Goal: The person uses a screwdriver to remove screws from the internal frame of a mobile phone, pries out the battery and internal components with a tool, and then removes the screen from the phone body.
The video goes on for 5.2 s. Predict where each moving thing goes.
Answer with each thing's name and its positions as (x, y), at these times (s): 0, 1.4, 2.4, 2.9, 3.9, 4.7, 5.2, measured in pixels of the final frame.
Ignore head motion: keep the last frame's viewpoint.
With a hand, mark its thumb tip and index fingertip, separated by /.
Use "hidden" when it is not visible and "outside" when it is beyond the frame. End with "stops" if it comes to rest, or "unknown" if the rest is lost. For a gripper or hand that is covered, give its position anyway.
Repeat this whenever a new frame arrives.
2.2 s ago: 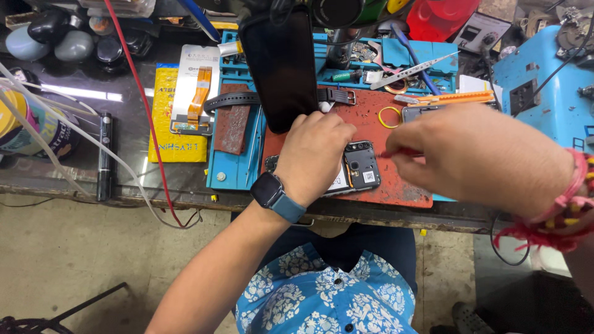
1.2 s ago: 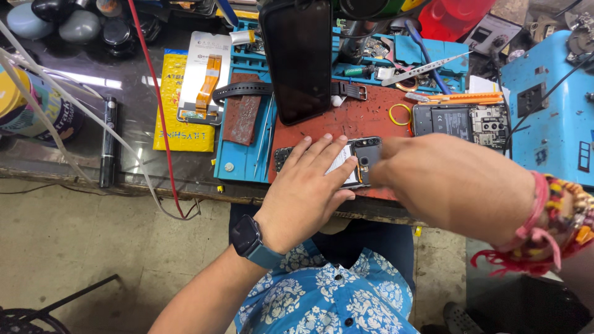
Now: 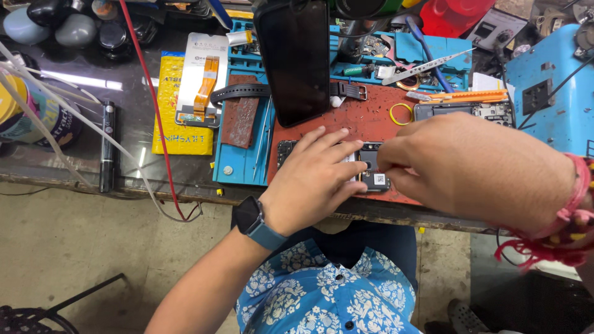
red precision screwdriver: hidden (404, 185) (417, 174) (415, 183) (391, 193) (401, 174) (414, 187)
left hand: (362, 189)/(363, 167) (351, 190)/(351, 158) (370, 195)/(374, 168) (368, 201)/(372, 176) (344, 200)/(347, 173) stops
right hand: (387, 186)/(395, 171) (413, 192)/(399, 178) (411, 186)/(419, 179) (416, 190)/(418, 185) (396, 203)/(394, 186) (405, 196)/(404, 172) (420, 198)/(412, 182)

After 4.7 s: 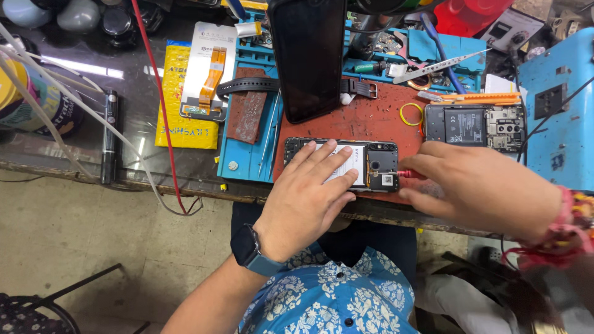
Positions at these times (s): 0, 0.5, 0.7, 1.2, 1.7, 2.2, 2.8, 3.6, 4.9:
red precision screwdriver: (408, 173) (421, 188) (421, 187) (420, 189) hidden hidden (443, 142) (435, 140) (417, 140)
right hand: (412, 197)/(411, 172) (428, 199)/(420, 182) (428, 201)/(421, 183) (432, 200)/(435, 186) (444, 197)/(428, 184) (420, 160)/(398, 129) (433, 159)/(436, 135) (424, 151)/(428, 141) (415, 143)/(427, 139)

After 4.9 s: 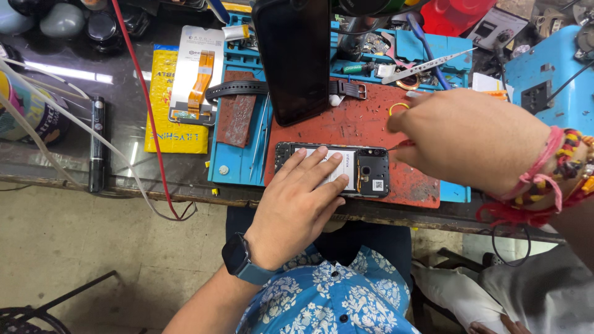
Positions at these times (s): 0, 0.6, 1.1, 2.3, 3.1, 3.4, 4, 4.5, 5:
red precision screwdriver: (407, 144) (401, 147) (422, 138) (368, 152) (357, 159) (382, 139) (420, 128) (419, 156) (405, 145)
right hand: (405, 147)/(417, 143) (409, 149)/(422, 142) (424, 145)/(424, 140) (372, 166)/(355, 149) (369, 165)/(351, 149) (380, 150)/(371, 134) (427, 139)/(417, 124) (418, 167)/(417, 148) (405, 155)/(404, 143)

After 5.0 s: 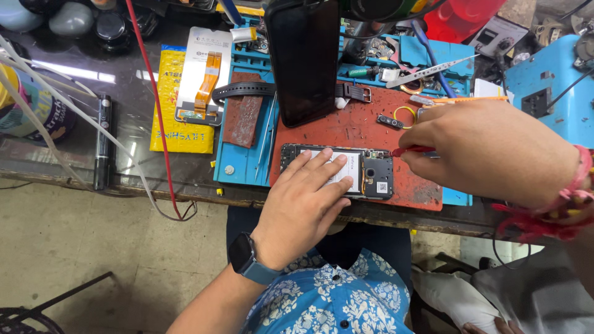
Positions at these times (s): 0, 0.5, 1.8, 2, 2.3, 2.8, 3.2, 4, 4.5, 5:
red precision screwdriver: (408, 150) (390, 156) (369, 177) (372, 188) (401, 153) (386, 171) (370, 191) (410, 182) (389, 186) (403, 176)
right hand: (408, 161)/(407, 149) (398, 181)/(391, 153) (377, 206)/(357, 174) (385, 210)/(364, 186) (410, 175)/(390, 148) (378, 187)/(375, 166) (387, 194)/(370, 179) (396, 146)/(363, 164) (390, 144)/(342, 161) (415, 140)/(370, 149)

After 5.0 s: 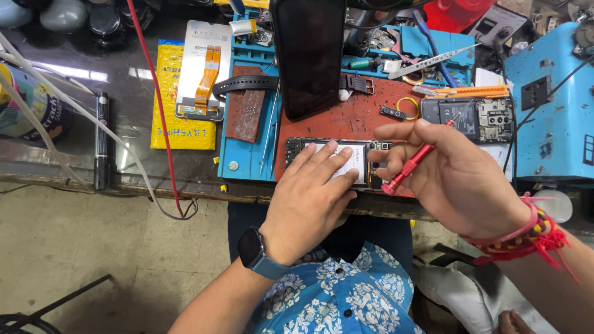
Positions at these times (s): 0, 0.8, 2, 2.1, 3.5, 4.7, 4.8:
red precision screwdriver: (414, 162) (403, 169) (449, 179) (439, 194) (413, 182) (422, 166) (427, 149)
left hand: (351, 196)/(354, 173) (351, 196)/(356, 173) (349, 199)/(352, 177) (348, 199)/(350, 177) (350, 197)/(353, 176) (375, 184)/(375, 157) (387, 168)/(386, 142)
right hand: (426, 125)/(380, 135) (380, 179)/(381, 158) (459, 178)/(435, 167) (445, 209)/(431, 181) (426, 197)/(433, 187) (428, 183)/(415, 161) (426, 163)/(416, 144)

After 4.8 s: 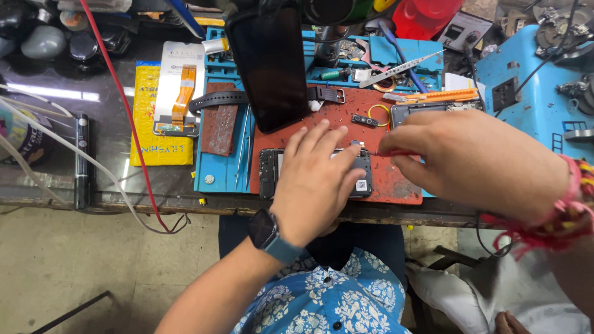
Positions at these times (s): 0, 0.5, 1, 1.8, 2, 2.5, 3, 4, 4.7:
red precision screwdriver: (394, 153) (392, 144) (373, 186) (365, 202) (360, 209) (374, 186) (389, 166) (401, 161) (416, 223)
opened phone with white battery: (316, 173) (313, 174) (319, 173) (317, 175) (316, 175) (317, 175) (319, 178) (315, 179) (346, 213)
black plastic motherboard cover with QR sticker: (361, 174) (361, 174) (360, 173) (356, 175) (355, 173) (372, 161) (379, 160) (376, 142) (376, 141)
left hand: (359, 173)/(357, 148) (335, 145)/(346, 128) (349, 201)/(347, 160) (347, 203)/(344, 152) (347, 202)/(343, 152) (349, 204)/(344, 154) (336, 210)/(334, 151) (317, 211)/(316, 148) (339, 242)/(310, 182)
right hand: (393, 167)/(384, 149) (405, 162)/(385, 137) (375, 202)/(366, 178) (379, 208)/(373, 193) (380, 213)/(366, 199) (372, 196)/(361, 172) (375, 177)/(369, 151) (384, 169)/(383, 138) (383, 217)/(372, 221)

